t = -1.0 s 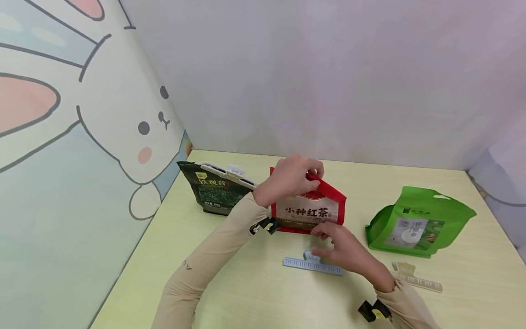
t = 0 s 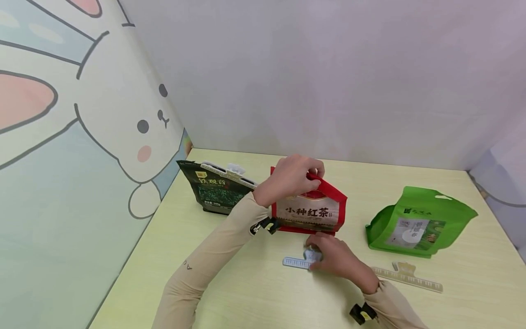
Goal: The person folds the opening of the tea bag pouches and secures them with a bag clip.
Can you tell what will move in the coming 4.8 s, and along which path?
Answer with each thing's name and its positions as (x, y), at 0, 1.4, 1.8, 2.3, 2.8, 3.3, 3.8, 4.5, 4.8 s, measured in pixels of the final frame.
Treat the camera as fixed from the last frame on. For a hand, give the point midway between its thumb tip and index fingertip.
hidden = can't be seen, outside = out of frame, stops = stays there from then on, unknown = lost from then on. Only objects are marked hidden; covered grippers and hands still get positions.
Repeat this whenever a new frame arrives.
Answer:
blue bag clip: (311, 262) (313, 262) (315, 262) (317, 257) (319, 254) (325, 245) (332, 237) (338, 228) (340, 222)
right hand: (309, 262) (313, 263) (316, 264) (319, 260) (321, 255) (328, 248) (335, 241) (343, 231) (347, 226)

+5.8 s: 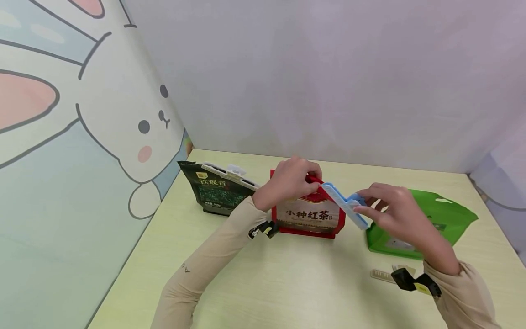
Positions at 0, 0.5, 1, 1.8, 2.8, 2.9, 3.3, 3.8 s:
blue bag clip: (347, 204) (348, 197) (348, 193) (344, 192) (337, 195) (337, 195) (337, 195) (333, 193)
left hand: (321, 184) (322, 185) (323, 185) (323, 180) (316, 184) (312, 184) (298, 184) (300, 184)
right hand: (359, 209) (361, 202) (359, 198) (355, 196) (347, 194) (347, 195) (347, 197) (343, 195)

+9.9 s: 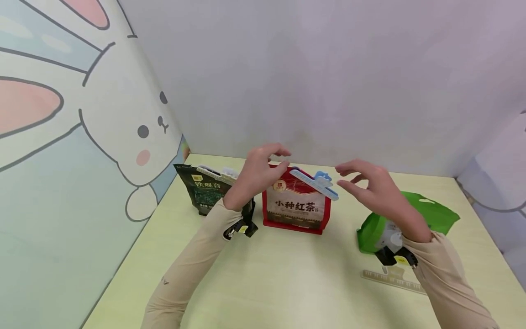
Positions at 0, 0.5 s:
right hand: (340, 178) (355, 177)

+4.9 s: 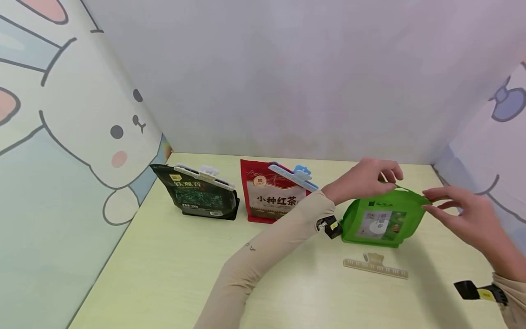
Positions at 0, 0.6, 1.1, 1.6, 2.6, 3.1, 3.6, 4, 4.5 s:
left hand: (403, 186) (408, 192) (408, 190) (408, 190) (412, 195) (414, 197) (412, 198) stops

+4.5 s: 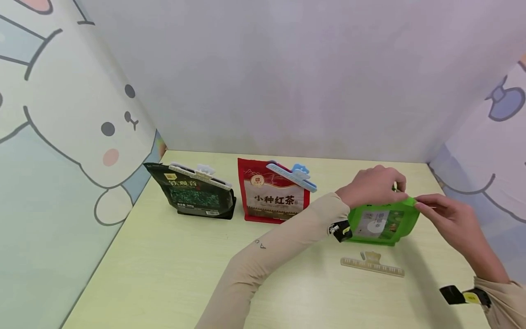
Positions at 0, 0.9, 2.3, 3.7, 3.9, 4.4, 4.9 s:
left hand: (410, 199) (400, 195) (401, 197) stops
right hand: (423, 206) (419, 207) (410, 199) (417, 205) (418, 206) (421, 208) (423, 208)

